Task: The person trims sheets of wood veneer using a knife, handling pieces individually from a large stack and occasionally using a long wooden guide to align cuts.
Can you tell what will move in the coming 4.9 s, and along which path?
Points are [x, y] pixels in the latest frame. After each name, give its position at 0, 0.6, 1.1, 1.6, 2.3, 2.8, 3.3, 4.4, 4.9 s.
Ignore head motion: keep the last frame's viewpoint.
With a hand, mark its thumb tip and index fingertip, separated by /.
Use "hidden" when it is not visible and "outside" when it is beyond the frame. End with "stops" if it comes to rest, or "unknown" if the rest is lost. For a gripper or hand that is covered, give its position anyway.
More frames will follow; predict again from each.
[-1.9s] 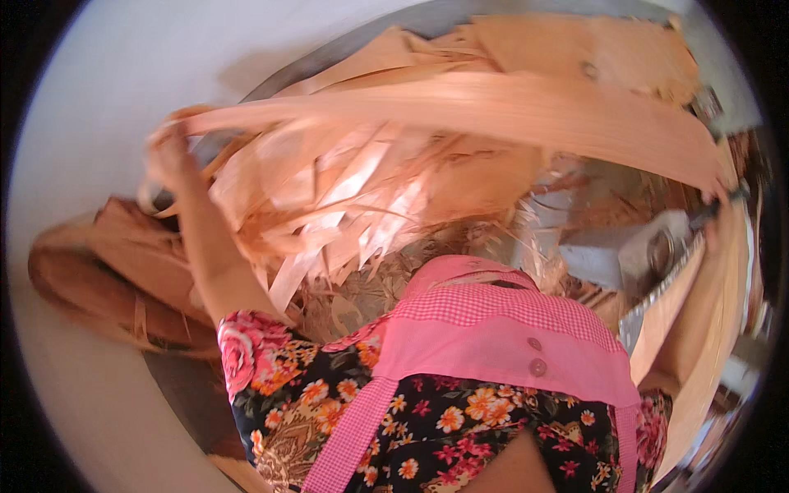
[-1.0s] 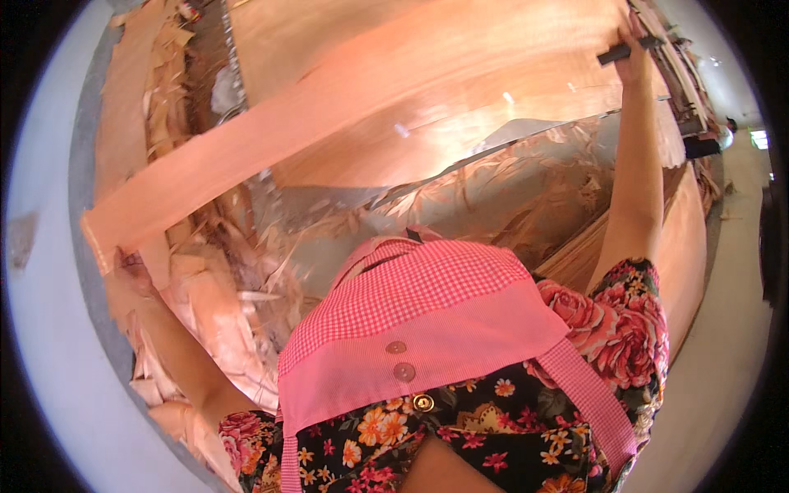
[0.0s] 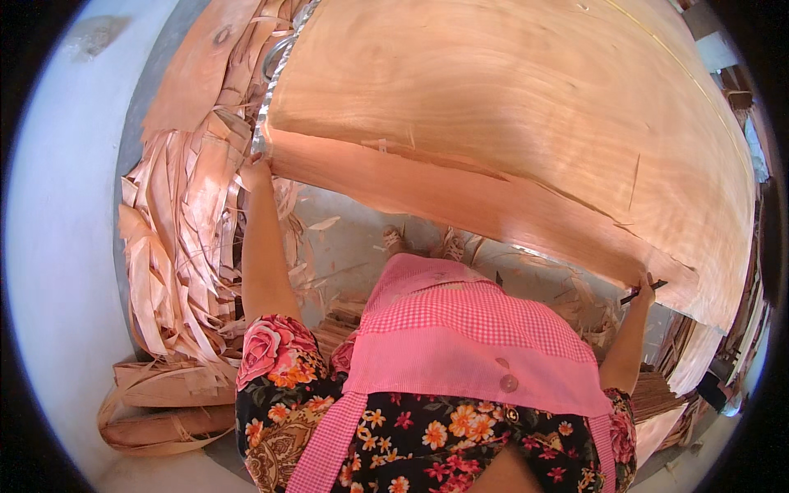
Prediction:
long reddish veneer strip: [475, 200] [542, 229] [573, 232] [581, 237] [476, 230] stops
black knife: [642, 291] [669, 303] [663, 292] [661, 282] [390, 183] [356, 168] [463, 192] [631, 287] [655, 255]
left hand: [268, 160]/[261, 156] [328, 161]/[320, 147] [312, 154]/[279, 142] [301, 148]/[272, 135] [358, 177]/[332, 164] [365, 176]/[336, 162] [374, 169]/[348, 145] [522, 234]/[532, 205] [523, 233]/[529, 203]
right hand: [642, 274]/[647, 270] [662, 294]/[664, 291] [658, 280]/[661, 278] [655, 283]/[659, 282] [420, 188]/[409, 169] [379, 173]/[374, 157] [459, 211]/[448, 182] [627, 306]/[631, 286] [648, 250]/[651, 239]

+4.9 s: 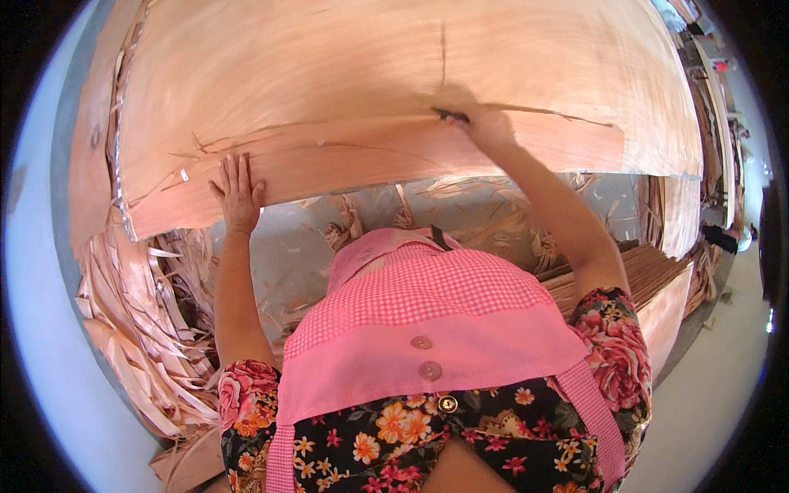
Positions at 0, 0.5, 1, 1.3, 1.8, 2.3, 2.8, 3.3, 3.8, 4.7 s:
black knife: [454, 117] [383, 131] [308, 153] [235, 137] [117, 113] [121, 168] [233, 173] [194, 149] [158, 166] [158, 166]
curved reddish veneer offcut: [505, 136] outside outside stops
left hand: [262, 181]/[244, 157] [266, 186]/[252, 157] [246, 206]/[244, 176] [192, 208]/[188, 183] [187, 202]/[186, 181] [188, 210]/[187, 186] [194, 210]/[191, 187] [192, 212]/[187, 185] [159, 217]/[158, 188] unknown
right hand: [452, 117]/[457, 102] outside [310, 164]/[310, 152] [257, 130]/[247, 120] [137, 103]/[139, 95] [135, 167]/[140, 161] [236, 188]/[246, 187] [196, 172]/[208, 145] [137, 118]/[141, 106] [147, 9]/outside

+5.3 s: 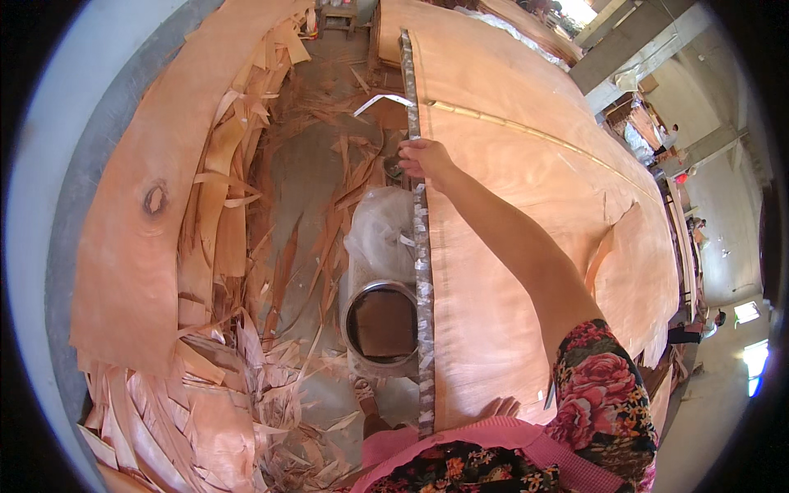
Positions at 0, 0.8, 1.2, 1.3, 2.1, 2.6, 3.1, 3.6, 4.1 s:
white paper tape strip: [383, 100] [395, 108] [531, 272] [532, 325] [474, 414] [490, 439] [495, 427] [488, 395] [474, 409]
right hand: [405, 149]/[401, 145] [407, 99]/[402, 97] [534, 295]/[528, 304] [542, 342]/[534, 347] [483, 431]/[478, 432] [477, 381]/[472, 360] [398, 355]/[388, 335] [488, 410]/[484, 407] [474, 410]/[472, 416]

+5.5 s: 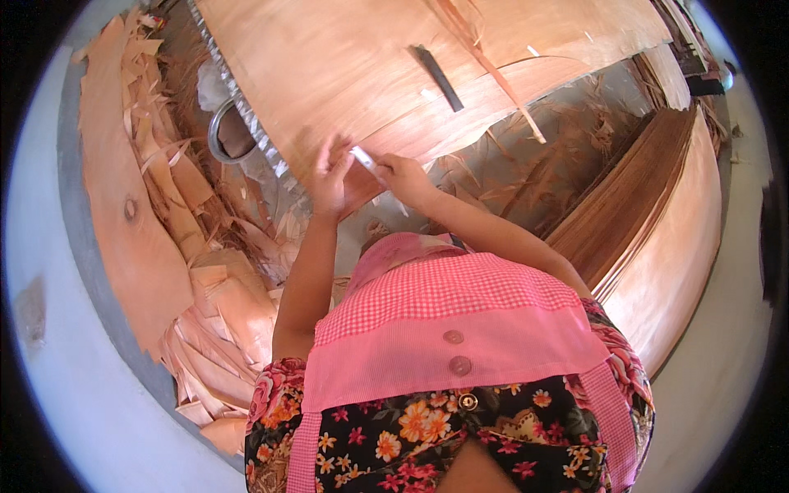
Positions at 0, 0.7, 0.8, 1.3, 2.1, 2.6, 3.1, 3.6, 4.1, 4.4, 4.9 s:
black knife: [439, 78] [439, 78] [439, 78] [439, 78] [439, 78] [439, 78] [439, 78] [439, 78] [442, 77] [435, 73] [436, 136]
white paper tape strip: [374, 169] [323, 171] [329, 178] hidden hidden [539, 65] [569, 63] [540, 61] stops
left hand: [348, 156]/[341, 138] [314, 184]/[313, 172] [317, 185]/[316, 171] [376, 151]/[379, 131] [454, 113]/[452, 88] [533, 69]/[531, 51] [526, 74]/[532, 64] [440, 114]/[436, 104] [393, 181]/[379, 154] [362, 197]/[359, 168] [357, 183]/[356, 170]
right hand: [380, 167]/[377, 160] [334, 175]/[337, 184] [329, 177]/[334, 187] [390, 140]/[389, 145] [479, 95]/[470, 87] [537, 72]/[531, 75] [559, 65]/[559, 65] [554, 47]/[564, 37] [430, 82]/[429, 68] [429, 99]/[428, 81] [434, 144]/[429, 134]

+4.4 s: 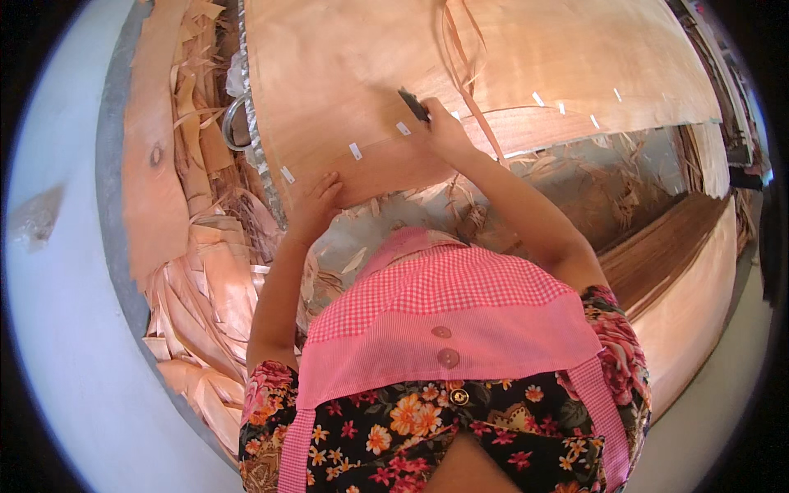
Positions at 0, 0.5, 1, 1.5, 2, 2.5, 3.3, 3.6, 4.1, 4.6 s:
long reddish veneer strip: [422, 163] [422, 163] [411, 130] [704, 71] stops
black knife: [415, 106] [412, 170] [413, 125] [464, 184] [537, 193] [683, 201] [734, 188] [735, 168] [714, 97] [718, 103]
tapered pale veneer piece: hidden hidden [372, 171] [403, 242] [484, 177] [642, 175] [713, 155] [713, 132] [700, 90] [702, 95]
left hand: [338, 210]/[339, 182] [335, 197]/[336, 184] [371, 202]/[373, 183] [347, 251]/[360, 243] [429, 154]/[440, 150] [607, 136]/[609, 137] [692, 128]/[690, 130] [694, 99]/[692, 99] [694, 82]/[694, 74] [697, 99]/[698, 93]
right hand: [418, 129]/[424, 110] [419, 175]/[418, 163] [417, 131]/[425, 126] [459, 196]/[464, 182] [511, 207]/[527, 178] [658, 199]/[668, 191] [726, 182]/[727, 181] [727, 164]/[727, 163] [706, 99]/[705, 98] [708, 101]/[706, 101]

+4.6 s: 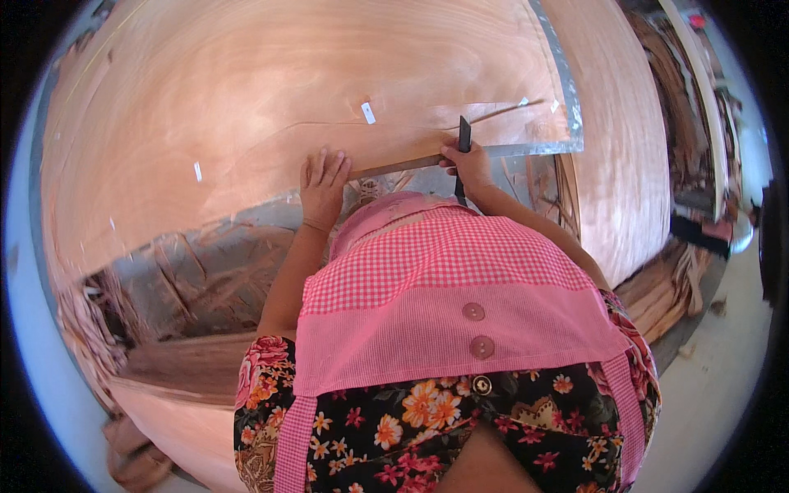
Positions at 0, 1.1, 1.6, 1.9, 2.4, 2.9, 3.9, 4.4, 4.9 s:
black knife: [462, 154] [334, 169] [485, 161] [446, 137] outside [420, 143] [403, 126] [540, 114] [599, 142]
tapered pale veneer piece: [394, 145] [319, 138] [319, 138] [370, 126] outside [459, 23] stops
left hand: [341, 177]/[346, 160] [354, 167]/[297, 157] [349, 161]/[299, 152] [353, 165]/[345, 157] [388, 172]/[373, 151] [381, 179]/[384, 162] [406, 185]/[393, 155] [401, 177]/[380, 148] [534, 107]/[525, 87]
right hand: [445, 147]/[446, 146] [351, 161]/[336, 162] [495, 168]/[483, 140] [444, 137]/[446, 125] outside [428, 160]/[430, 155] [413, 145]/[409, 134] [535, 123]/[534, 123] [594, 143]/[590, 145]

